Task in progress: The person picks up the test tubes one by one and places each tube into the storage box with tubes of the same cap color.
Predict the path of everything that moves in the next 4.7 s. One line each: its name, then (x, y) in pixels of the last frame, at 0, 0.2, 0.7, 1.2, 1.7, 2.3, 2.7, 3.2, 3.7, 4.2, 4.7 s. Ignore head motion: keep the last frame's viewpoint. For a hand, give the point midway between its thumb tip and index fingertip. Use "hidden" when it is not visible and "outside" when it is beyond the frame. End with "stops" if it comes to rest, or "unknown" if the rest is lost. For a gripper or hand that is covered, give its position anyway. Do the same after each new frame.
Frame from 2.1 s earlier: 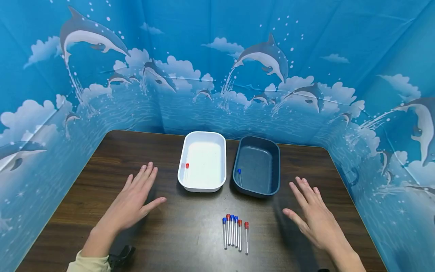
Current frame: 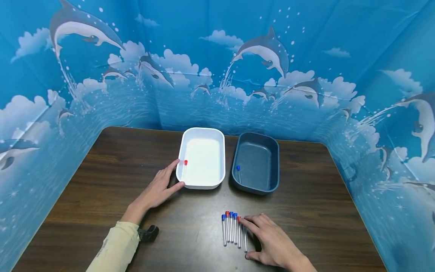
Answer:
red-capped test tube: (245, 236) (246, 236) (246, 235) (243, 214) (221, 187) (205, 170) (198, 169) (193, 169) stops
right hand: (235, 237) (235, 237) (236, 235) (234, 213) (212, 186) (197, 170) (191, 169) (184, 169) stops

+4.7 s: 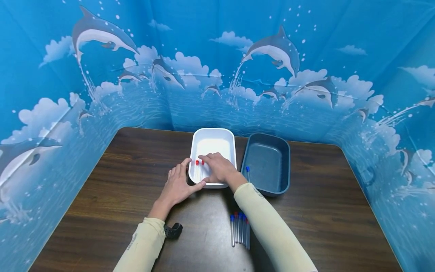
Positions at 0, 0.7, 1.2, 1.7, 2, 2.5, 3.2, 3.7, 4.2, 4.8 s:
red-capped test tube: (248, 233) (248, 233) (248, 233) (248, 233) (248, 233) (248, 233) (248, 233) (251, 234) (252, 224) (234, 193)

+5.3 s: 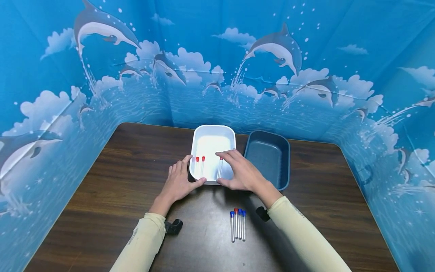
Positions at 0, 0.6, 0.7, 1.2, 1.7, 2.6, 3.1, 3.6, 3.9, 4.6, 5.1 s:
red-capped test tube: (220, 168) (211, 165) stops
right hand: (211, 167) (202, 164) (202, 164) unknown

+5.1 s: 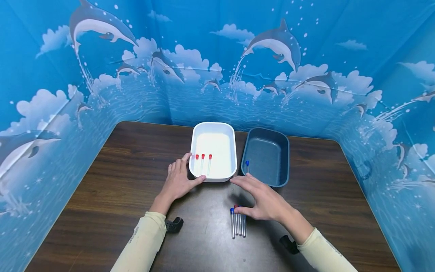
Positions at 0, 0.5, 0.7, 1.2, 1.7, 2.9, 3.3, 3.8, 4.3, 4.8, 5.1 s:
red-capped test tube: (237, 221) (237, 221) (237, 221) (237, 221) (236, 222) (238, 190) (234, 174) (227, 164) (220, 162) (216, 163) (215, 163)
right hand: (227, 196) (228, 215) (227, 219) (226, 221) (226, 220) (229, 188) (225, 173) (218, 162) (210, 160) (207, 162) (205, 163)

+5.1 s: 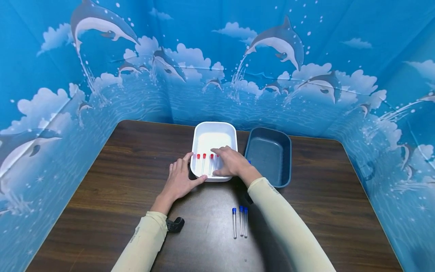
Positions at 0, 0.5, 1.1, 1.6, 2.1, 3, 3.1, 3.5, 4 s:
right hand: (206, 162) (205, 163) (205, 164) (205, 164) (205, 164) (205, 163) (205, 163) (208, 162) (235, 163)

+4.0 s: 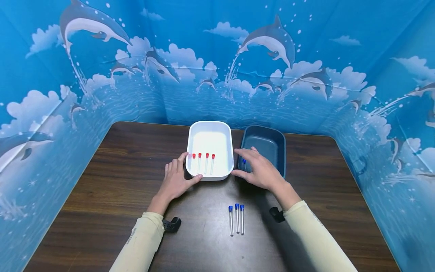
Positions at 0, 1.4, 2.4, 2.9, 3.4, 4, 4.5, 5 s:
left hand: (190, 164) (189, 163) (189, 163) (186, 168) (196, 196) (224, 217) (229, 220) (226, 221)
right hand: (229, 161) (279, 173) (277, 174) unknown

